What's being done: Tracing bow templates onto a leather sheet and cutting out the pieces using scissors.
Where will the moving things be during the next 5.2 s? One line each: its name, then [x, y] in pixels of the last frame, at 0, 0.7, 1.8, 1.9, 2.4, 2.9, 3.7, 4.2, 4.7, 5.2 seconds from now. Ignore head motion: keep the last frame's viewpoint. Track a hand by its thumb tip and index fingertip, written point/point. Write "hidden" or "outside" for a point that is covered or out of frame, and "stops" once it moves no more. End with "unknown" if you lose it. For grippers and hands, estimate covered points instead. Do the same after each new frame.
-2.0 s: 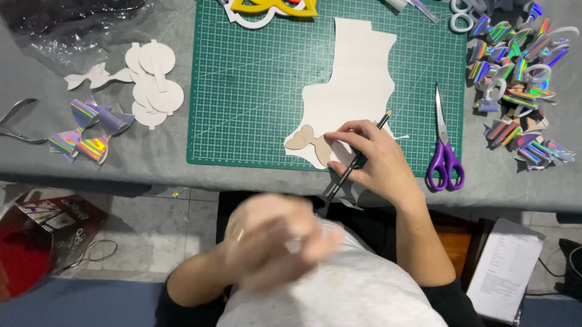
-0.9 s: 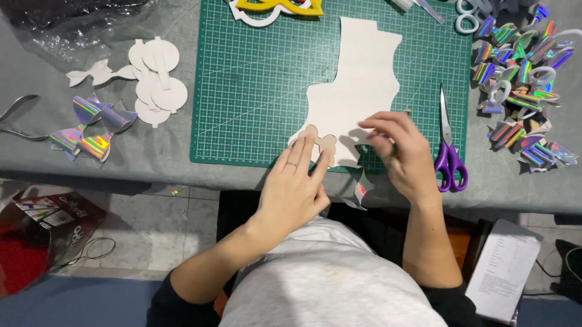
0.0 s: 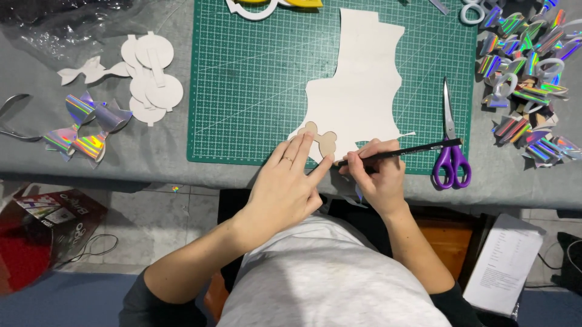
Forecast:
black pencil: [398, 153] [399, 148] [396, 137] [394, 136] [392, 137] [393, 128] [370, 118] [359, 102] [352, 108] [350, 113]
left hand: [313, 187]/[328, 153] [313, 189]/[328, 153] [314, 192]/[326, 153] [314, 192]/[326, 153] [316, 190]/[326, 157] [318, 191]/[326, 159] [320, 193]/[326, 162] stops
right hand: [351, 153]/[368, 150] [351, 150]/[367, 148] [349, 132]/[365, 134] [347, 130]/[364, 133] [344, 132]/[361, 133] [348, 123]/[362, 127] [325, 124]/[342, 122] [317, 111]/[334, 107] [310, 115]/[327, 111] [306, 119]/[323, 112]

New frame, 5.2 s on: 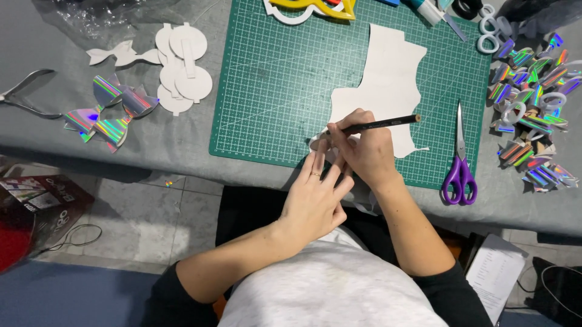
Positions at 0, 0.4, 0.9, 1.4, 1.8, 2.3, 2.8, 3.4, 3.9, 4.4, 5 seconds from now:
black pencil: [373, 125] [370, 130] [365, 133] [371, 131] [390, 169] [378, 176] [388, 151] [373, 158] [389, 142] [379, 166] [396, 171]
left hand: [337, 202]/[345, 166] [337, 204]/[345, 172] [336, 204]/[350, 170] [337, 201]/[349, 170] [334, 171]/[343, 153] [330, 142]/[349, 146] [323, 146]/[341, 147] [321, 147]/[333, 145] [321, 146]/[335, 147] [319, 146]/[340, 147] [325, 147]/[339, 146]
right hand: [328, 127]/[346, 122] [325, 132]/[342, 127] [318, 138]/[336, 132] [324, 139]/[341, 135] [374, 140]/[374, 135] [361, 155]/[359, 145] [352, 145]/[368, 138] [335, 146]/[354, 143] [349, 139]/[369, 136] [345, 148]/[361, 149] [356, 156]/[372, 156]

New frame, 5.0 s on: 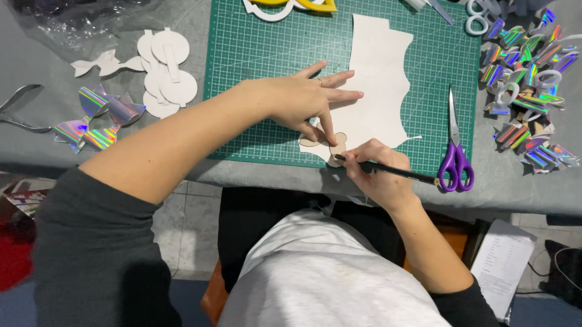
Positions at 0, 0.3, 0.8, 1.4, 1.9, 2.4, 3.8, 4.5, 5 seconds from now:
tan cardboard bow template: [328, 141] [328, 141] [328, 141] [334, 142] [347, 94] [367, 128] [362, 130] [360, 129] [357, 129]
black pencil: [386, 169] [400, 172] [405, 168] [473, 182] [501, 196] [419, 174] [407, 164] [401, 166] [401, 165]
left hand: [314, 149]/[328, 147] [315, 151]/[324, 147] [318, 152]/[327, 148] [311, 147]/[322, 119] [311, 116]/[315, 102] [347, 112]/[349, 100] [345, 117]/[344, 112] [347, 118]/[346, 112] [346, 123]/[344, 116]
right hand: [344, 155]/[360, 155] [358, 158]/[372, 159] [363, 156]/[377, 161] [442, 166]/[456, 167] [475, 176]/[487, 173] [407, 141]/[413, 120] [391, 152]/[378, 139] [386, 159]/[370, 142] [389, 158]/[369, 141]

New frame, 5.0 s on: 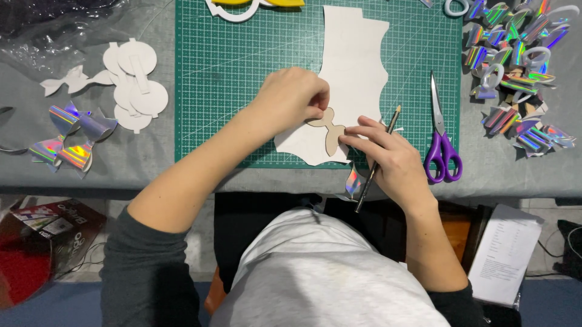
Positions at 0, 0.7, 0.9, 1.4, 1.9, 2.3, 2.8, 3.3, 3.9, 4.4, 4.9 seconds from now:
black pencil: [378, 159] [410, 160] [448, 148] [399, 151] [400, 148] [404, 135] [406, 131] [408, 129] [413, 126] [409, 124] [394, 115]
left hand: [321, 119]/[318, 112] [317, 153]/[335, 129] [314, 154]/[336, 130] [312, 150]/[339, 131] [315, 152]/[336, 135] [315, 151]/[336, 135] [316, 153]/[334, 137] stops
right hand: [367, 152]/[344, 137] [389, 130]/[379, 117] [397, 125]/[395, 121] [351, 148]/[368, 146] [350, 147]/[366, 145] [355, 136]/[373, 135] [357, 132]/[373, 132] [360, 126]/[377, 127] [365, 122]/[381, 123] [364, 117]/[378, 119] [345, 112]/[362, 112]

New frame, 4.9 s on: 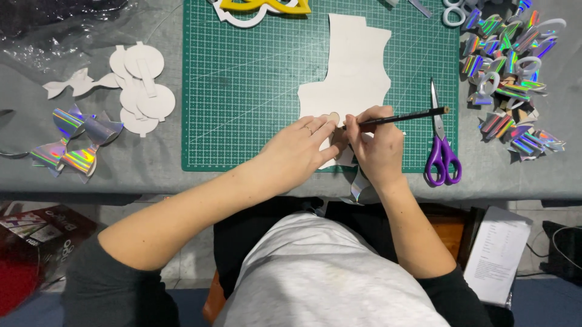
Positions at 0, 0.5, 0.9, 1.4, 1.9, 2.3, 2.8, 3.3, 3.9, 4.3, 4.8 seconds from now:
black pencil: [396, 119] [394, 103] [389, 93] [380, 99] [373, 105] [366, 110] [363, 114] [405, 98] [374, 156] [366, 156] [367, 159]
left hand: [321, 155]/[338, 143] [320, 156]/[336, 144] [322, 161]/[336, 142] [321, 168]/[333, 145] [328, 185]/[334, 148] [328, 188]/[330, 154] [329, 191]/[333, 155] [326, 167]/[328, 140] [319, 126]/[338, 140] [312, 127]/[332, 135] [329, 136]/[344, 141]
right hand: [347, 116]/[365, 116] [348, 109]/[363, 107] [345, 99]/[360, 98] [335, 103]/[352, 101] [325, 109]/[343, 106] [318, 114]/[336, 110] [317, 117]/[334, 112] [344, 111]/[361, 103] [340, 140]/[358, 140] [332, 139]/[347, 139] [341, 139]/[352, 142]

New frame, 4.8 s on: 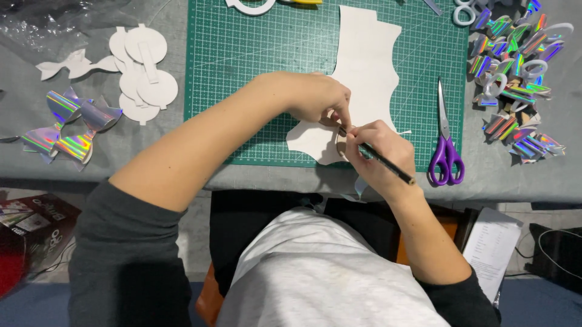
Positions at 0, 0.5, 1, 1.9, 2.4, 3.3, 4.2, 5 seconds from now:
tan cardboard bow template: [341, 129] [341, 129] [341, 129] [358, 134] [379, 147] [286, 53] hidden hidden
black pencil: [374, 154] [384, 153] [391, 173] [452, 194] [464, 203] [450, 204] [445, 208] [364, 52]
left hand: [334, 130]/[349, 135] [334, 130]/[343, 135] [332, 129]/[343, 136] [317, 131]/[329, 107] [305, 144]/[305, 127] [241, 53]/[232, 40] outside outside
right hand: [347, 134]/[359, 136] [352, 135]/[366, 138] [354, 157]/[370, 154] [415, 173]/[437, 173] [431, 179]/[456, 182] [418, 180]/[439, 184] [415, 183]/[436, 187] [365, 20]/[358, 1]

